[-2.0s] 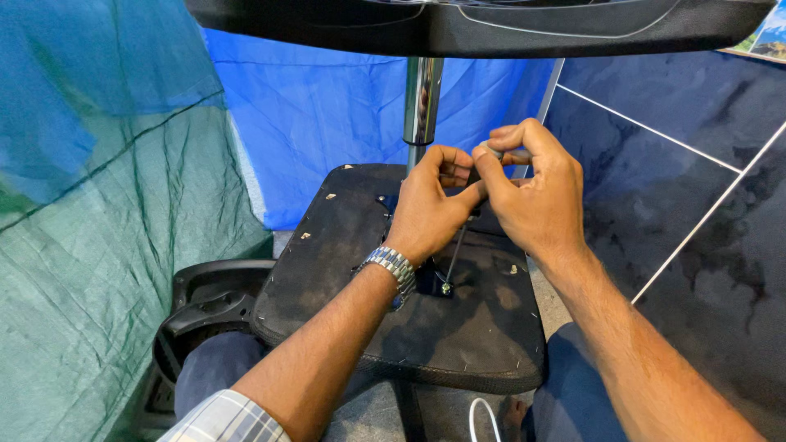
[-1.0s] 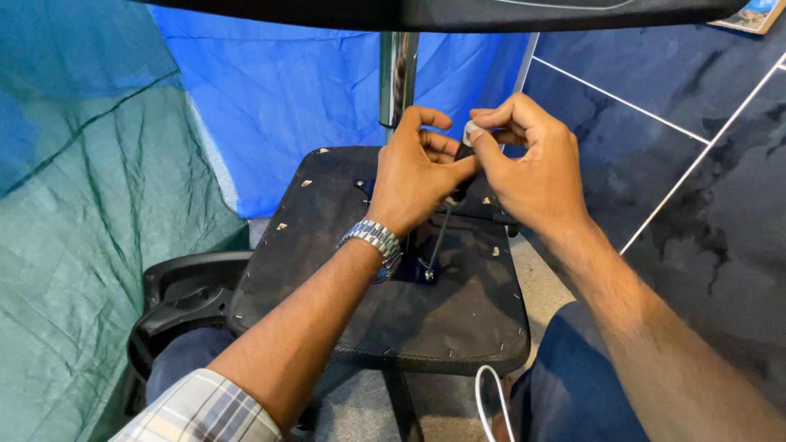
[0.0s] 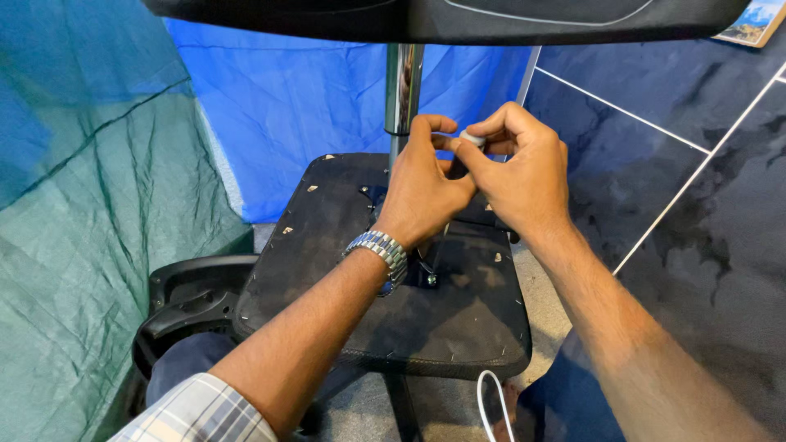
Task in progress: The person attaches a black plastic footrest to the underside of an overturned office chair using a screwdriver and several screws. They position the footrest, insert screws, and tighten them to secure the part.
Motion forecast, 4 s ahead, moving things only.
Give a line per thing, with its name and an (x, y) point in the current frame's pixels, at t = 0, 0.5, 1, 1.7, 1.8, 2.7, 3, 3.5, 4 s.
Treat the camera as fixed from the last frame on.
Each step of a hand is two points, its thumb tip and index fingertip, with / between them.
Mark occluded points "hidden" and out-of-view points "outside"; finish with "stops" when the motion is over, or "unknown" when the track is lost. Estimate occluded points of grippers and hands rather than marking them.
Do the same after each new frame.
left hand: (479, 170)/(448, 120) (467, 167)/(438, 122) (472, 169)/(441, 120) (465, 169)/(438, 127) (474, 174)/(446, 153) (468, 178)/(449, 145) (468, 176)/(449, 152) (468, 171)/(460, 161) (459, 178)/(442, 137)

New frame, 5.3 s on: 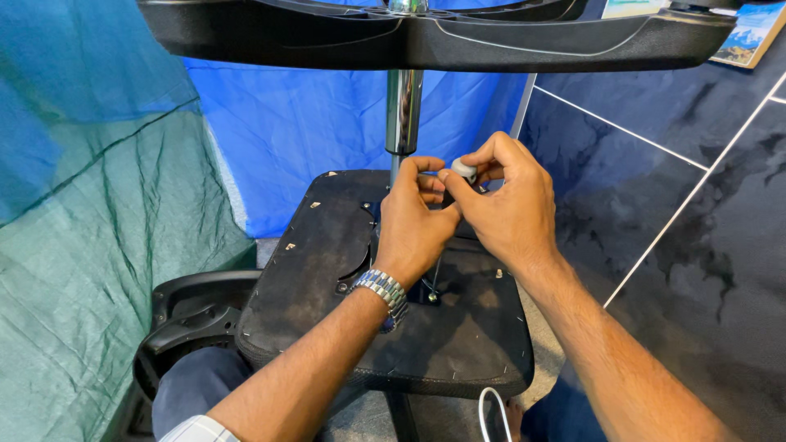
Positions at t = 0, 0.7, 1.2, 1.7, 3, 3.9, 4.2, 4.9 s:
left hand: (466, 196)/(438, 165) (459, 193)/(428, 146) (452, 196)/(440, 184) (467, 202)/(447, 186) (465, 201)/(442, 160) (460, 204)/(441, 157) (459, 200)/(435, 157) (460, 197)/(446, 179)

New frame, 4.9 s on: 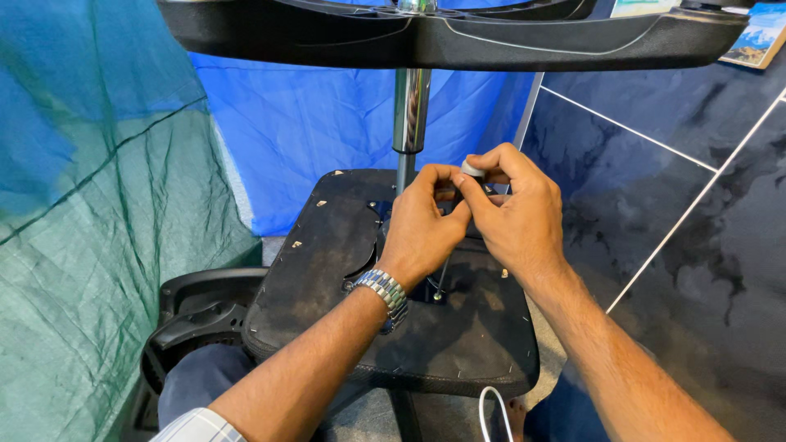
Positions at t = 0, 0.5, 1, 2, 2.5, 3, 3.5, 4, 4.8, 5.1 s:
left hand: (468, 197)/(453, 179) (473, 211)/(451, 168) (476, 202)/(453, 174) (470, 203)/(442, 163) (475, 210)/(453, 184) (474, 208)/(454, 183) (467, 201)/(450, 187) (467, 203)/(447, 193) (472, 204)/(458, 187) (473, 203)/(460, 187)

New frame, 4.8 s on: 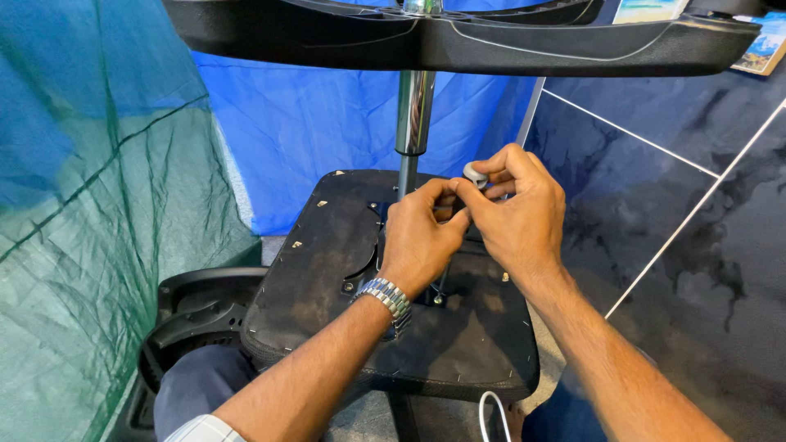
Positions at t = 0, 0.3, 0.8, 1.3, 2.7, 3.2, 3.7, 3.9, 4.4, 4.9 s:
black-handled screwdriver with grey cap: (458, 230) (460, 228) (454, 230) (451, 233) (450, 233) (454, 232) (457, 234) (466, 233) (491, 249) (501, 267)
left hand: (473, 206)/(459, 189) (474, 205)/(460, 189) (463, 207)/(458, 180) (462, 210)/(447, 200) (465, 212)/(447, 199) (466, 217)/(457, 200) (458, 228)/(455, 197) (464, 258)/(458, 216) (434, 265)/(422, 250) (428, 268)/(374, 244)
right hand: (456, 180)/(479, 173) (463, 181)/(478, 169) (455, 191)/(469, 171) (445, 186)/(461, 174) (454, 190)/(462, 174) (455, 192)/(467, 173) (453, 228)/(462, 193) (458, 230)/(456, 216) (486, 223)/(481, 221) (496, 241)/(493, 248)

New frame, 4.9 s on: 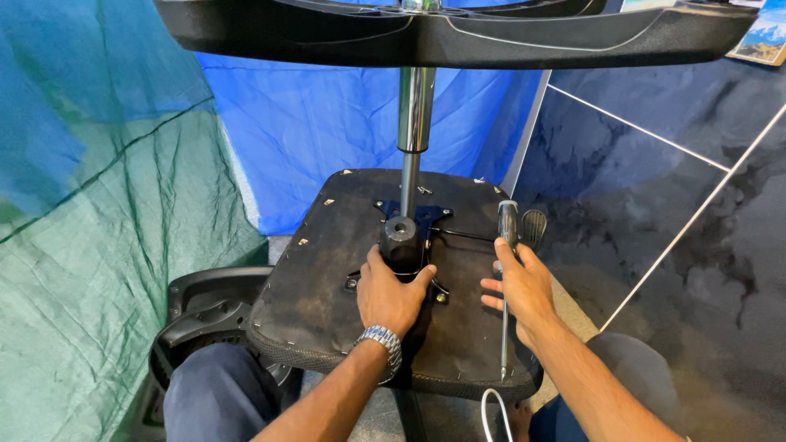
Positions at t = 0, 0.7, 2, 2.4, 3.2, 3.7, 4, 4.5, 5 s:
black-handled screwdriver with grey cap: (506, 268) (514, 266) (544, 286) (535, 325) (449, 362) (467, 379) (557, 360) (563, 350) (584, 325)
left hand: (431, 269)/(377, 246) (432, 284)/(373, 247) (411, 290)/(362, 227) (402, 274)/(347, 233) (427, 332)/(408, 329) (392, 327)/(392, 338) (358, 317)/(365, 318) (289, 263)/(292, 267) (265, 279)/(275, 259)
right hand: (500, 242)/(497, 248) (496, 250)/(502, 257) (528, 271)/(529, 256) (514, 305)/(518, 289) (424, 354)/(430, 332) (445, 377)/(441, 379) (538, 354)/(533, 342) (540, 335)/(542, 325) (560, 309)/(565, 307)

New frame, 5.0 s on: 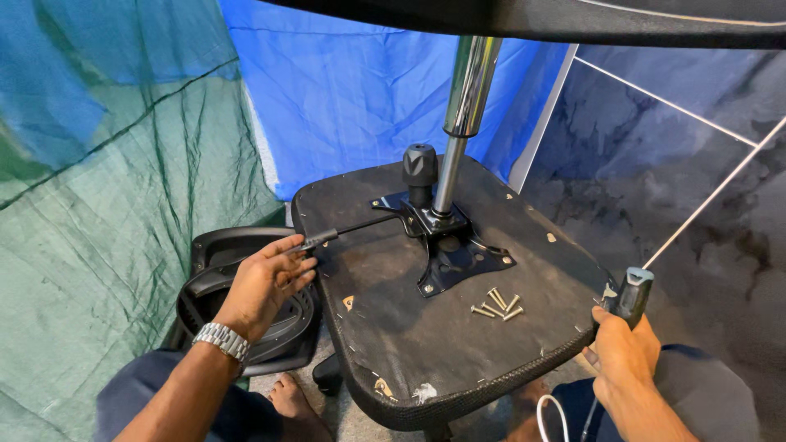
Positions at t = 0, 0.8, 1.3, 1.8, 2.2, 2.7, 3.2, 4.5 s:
black-handled screwdriver with grey cap: (623, 325) (605, 346) (605, 347) (603, 346) (591, 354) (567, 372) (564, 371) (549, 365)
black office chair seat with column and wheeled base: (445, 270) (442, 278) (442, 279) (442, 278) (436, 274) (423, 273) (422, 273) (423, 258)
left hand: (295, 260)/(303, 239) (313, 256)/(305, 239) (313, 257)/(304, 239) (303, 249)/(297, 238) (288, 231)/(296, 227) (277, 215)/(293, 233) (275, 212)/(289, 225) (319, 260)/(305, 274)
right hand: (598, 307)/(602, 306) (591, 317)/(593, 322) (591, 315)/(593, 323) (588, 316)/(592, 322) (575, 328)/(580, 330) (548, 346)/(557, 341) (545, 345)/(557, 342) (539, 335)/(541, 330)

